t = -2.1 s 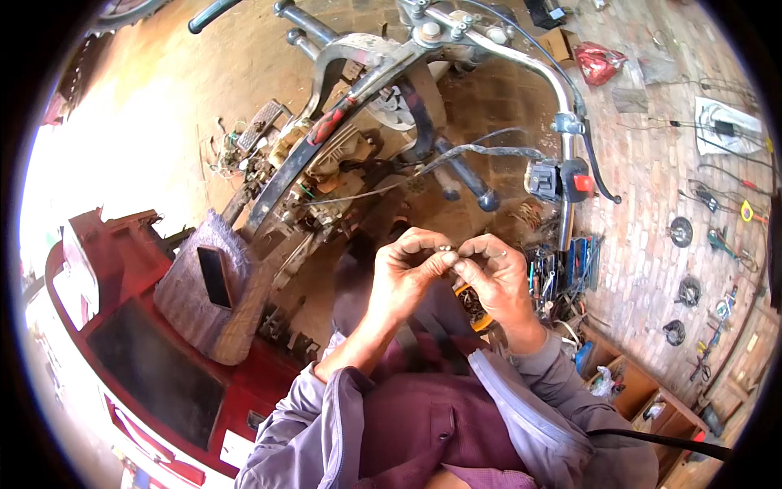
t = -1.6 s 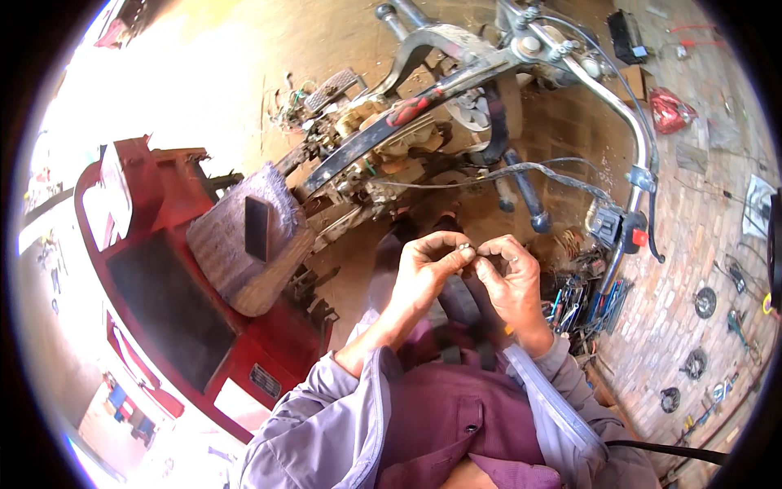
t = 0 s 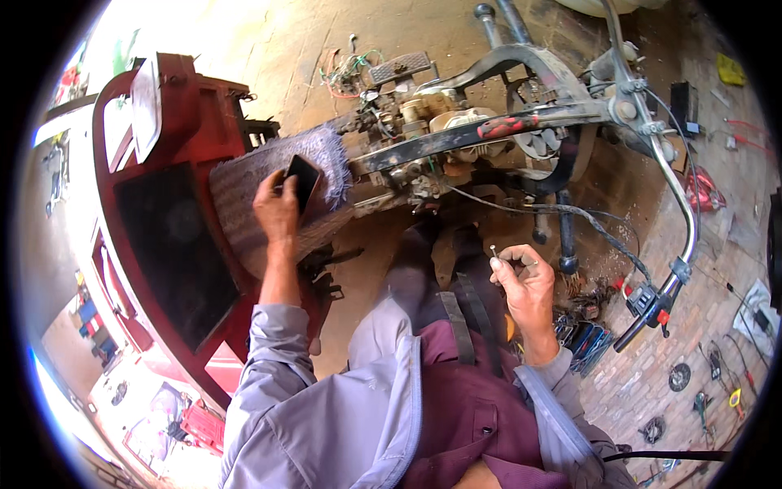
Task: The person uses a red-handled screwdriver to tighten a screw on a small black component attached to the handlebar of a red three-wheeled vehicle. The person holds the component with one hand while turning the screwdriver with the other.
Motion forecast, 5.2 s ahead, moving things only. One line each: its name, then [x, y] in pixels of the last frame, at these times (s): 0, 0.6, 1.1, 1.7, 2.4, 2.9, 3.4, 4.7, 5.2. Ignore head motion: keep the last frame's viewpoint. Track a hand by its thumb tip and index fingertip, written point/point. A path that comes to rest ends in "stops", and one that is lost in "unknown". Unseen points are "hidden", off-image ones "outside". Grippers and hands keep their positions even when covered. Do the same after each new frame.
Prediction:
red-handled screwdriver: [508, 126] [505, 118] [506, 215] [569, 280] [604, 302] [602, 319] [605, 322] [612, 325] [596, 327]
small metal screw: [494, 252] [552, 287] [551, 283] [561, 305] hidden hidden hidden [623, 311] [605, 309]
left hand: [292, 177]/[284, 169] [485, 129]/[482, 109] [485, 225]/[492, 211] [567, 302]/[562, 286] [600, 322]/[611, 279] [591, 323]/[617, 282] [600, 326]/[620, 291] [612, 313]/[611, 305] [592, 313]/[597, 306]
right hand: [495, 261]/[499, 260] [550, 299]/[552, 296] [550, 298]/[552, 290] [561, 315]/[567, 308] [643, 298]/[670, 295] [633, 301]/[659, 288] [637, 319]/[649, 290] [655, 325]/[632, 275] [664, 326]/[621, 287]

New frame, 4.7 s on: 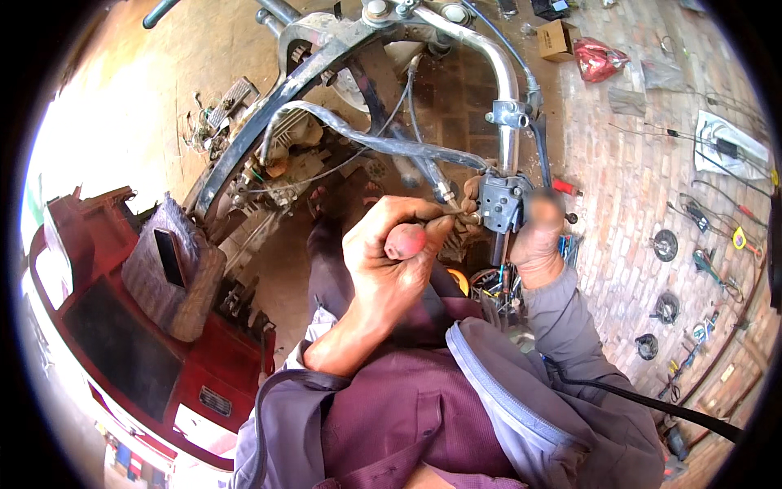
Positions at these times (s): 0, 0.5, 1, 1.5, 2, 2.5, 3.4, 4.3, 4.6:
red-handled screwdriver: [406, 242] [388, 257] [409, 243] [417, 244] [430, 230] [437, 233] [424, 228] [421, 196] [432, 209]
small metal screw: [462, 214] [436, 223] [450, 217] [457, 214] [464, 212] hidden hidden hidden hidden
left hand: [445, 223]/[433, 215] [421, 236]/[416, 225] [436, 229]/[433, 216] [447, 234]/[445, 223] [454, 221]/[451, 212] [455, 220]/[448, 215] [466, 230]/[463, 204] [464, 219]/[468, 202] [477, 224]/[469, 205]
right hand: [539, 208]/[480, 165] [556, 203]/[469, 186] [570, 204]/[477, 177] [550, 205]/[471, 171] [556, 203]/[470, 177] [552, 204]/[470, 175] [550, 210]/[473, 175] [546, 211]/[476, 173] [549, 213]/[481, 170]

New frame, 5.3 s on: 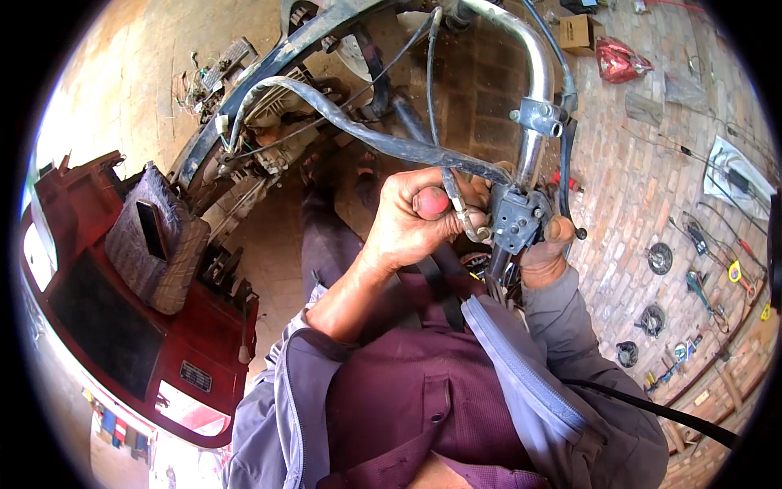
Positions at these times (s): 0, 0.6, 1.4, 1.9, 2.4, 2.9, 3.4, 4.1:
red-handled screwdriver: [430, 203] [348, 232] [267, 318] [252, 380] [284, 481] [260, 470] outside outside
black switch housing with red button and cable: [518, 218] [519, 211] [514, 208] [510, 209] [507, 205] stops
left hand: [486, 223]/[474, 206] [396, 236]/[383, 207] [195, 347]/[257, 301] [147, 464]/[181, 420] outside/[294, 452] outside/[247, 479] outside outside
right hand: [558, 228]/[491, 165] [574, 225]/[484, 175] [561, 219]/[480, 167] [556, 220]/[480, 169] [550, 218]/[479, 170] [547, 219]/[475, 173] stops

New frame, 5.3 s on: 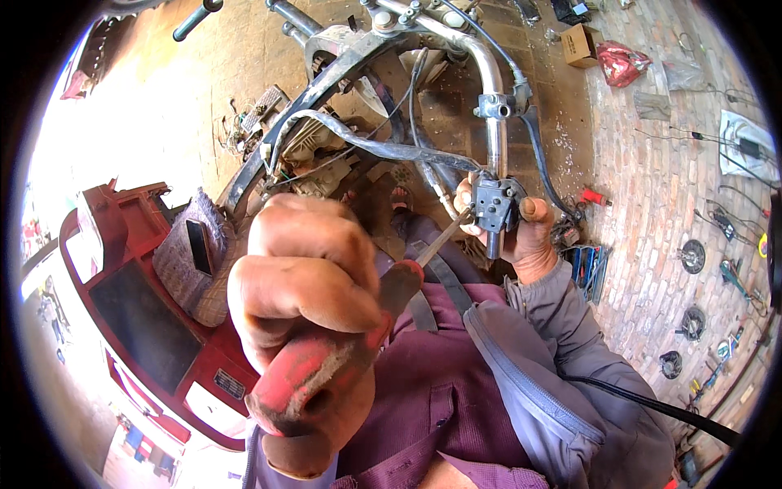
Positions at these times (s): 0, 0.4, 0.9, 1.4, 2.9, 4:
red-handled screwdriver: [354, 336] [341, 333] [350, 332] [336, 315] [321, 281] [305, 279]
left hand: [324, 479]/[351, 332] [295, 467]/[271, 342] [319, 469]/[281, 349] [302, 407]/[276, 316] [308, 344]/[229, 292] [308, 355]/[193, 269]

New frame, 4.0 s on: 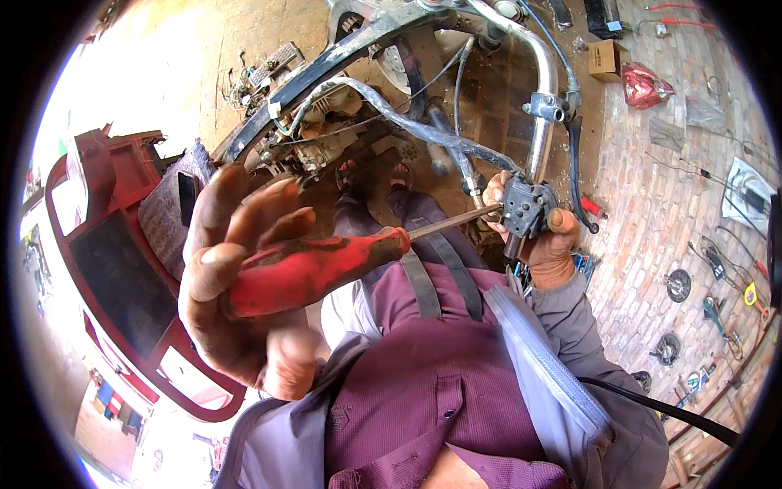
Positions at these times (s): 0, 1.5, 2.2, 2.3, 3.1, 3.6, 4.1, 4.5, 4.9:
red-handled screwdriver: [336, 263] [331, 257] [333, 246] [323, 255] [330, 254] [325, 279] [349, 300] [362, 307] [378, 330]
black switch housing with red button and cable: [527, 208] [528, 211] [529, 212] [529, 211] [529, 211] [538, 216] [540, 218] [539, 222] [539, 226]
left hand: [326, 350]/[192, 239] [295, 347]/[216, 255] [293, 327]/[207, 234] [288, 333]/[223, 256] [329, 331]/[238, 292] [346, 401]/[248, 329] [352, 395]/[255, 382] [304, 402]/[234, 385] [257, 424]/[229, 421]
right hand: [561, 214]/[498, 180] [562, 218]/[502, 182] [561, 219]/[503, 184] [563, 218]/[502, 183] [563, 217]/[504, 179] [572, 224]/[507, 181] [575, 231]/[518, 186] [579, 235]/[512, 192] [573, 243]/[518, 184]

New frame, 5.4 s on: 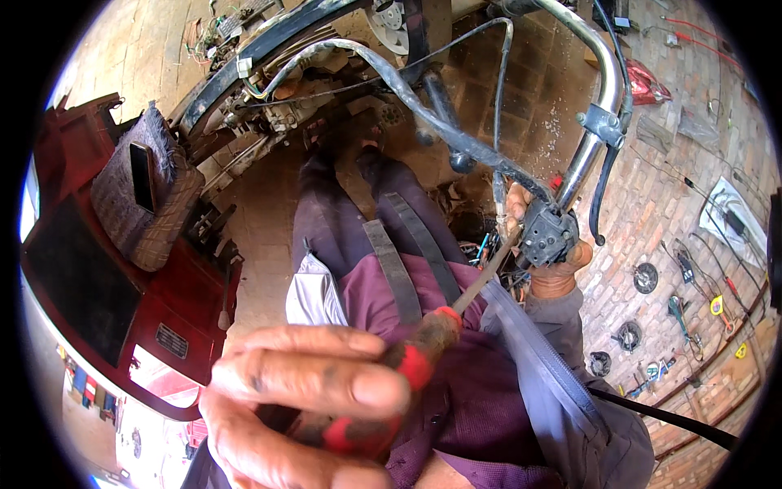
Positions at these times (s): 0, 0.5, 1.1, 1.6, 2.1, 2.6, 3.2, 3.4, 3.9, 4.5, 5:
red-handled screwdriver: [406, 364] [387, 338] [378, 307] [364, 308] [369, 326] [356, 329] [369, 324] [379, 313] [363, 301] [368, 286] [389, 309]
black switch housing with red button and cable: [549, 233] [547, 233] [537, 225] [535, 219] [549, 221] [554, 223] [555, 231] [555, 231] [531, 225] [512, 190] [510, 196]
left hand: outside [349, 439]/[317, 438] [361, 396]/[267, 350] [335, 388]/[233, 304] [354, 390]/[296, 359] [358, 396]/[277, 384] [349, 399]/[336, 407] [362, 424]/[318, 419] [373, 327]/[323, 283] [373, 302]/[337, 264] [378, 309]/[357, 277]
right hand: [587, 257]/[523, 189] [582, 260]/[524, 183] [558, 250]/[520, 179] [558, 243]/[517, 174] [571, 245]/[527, 178] [588, 247]/[531, 179] [587, 254]/[535, 186] [587, 253]/[535, 186] [560, 240]/[522, 189] [529, 195]/[500, 166] [536, 200]/[506, 169]

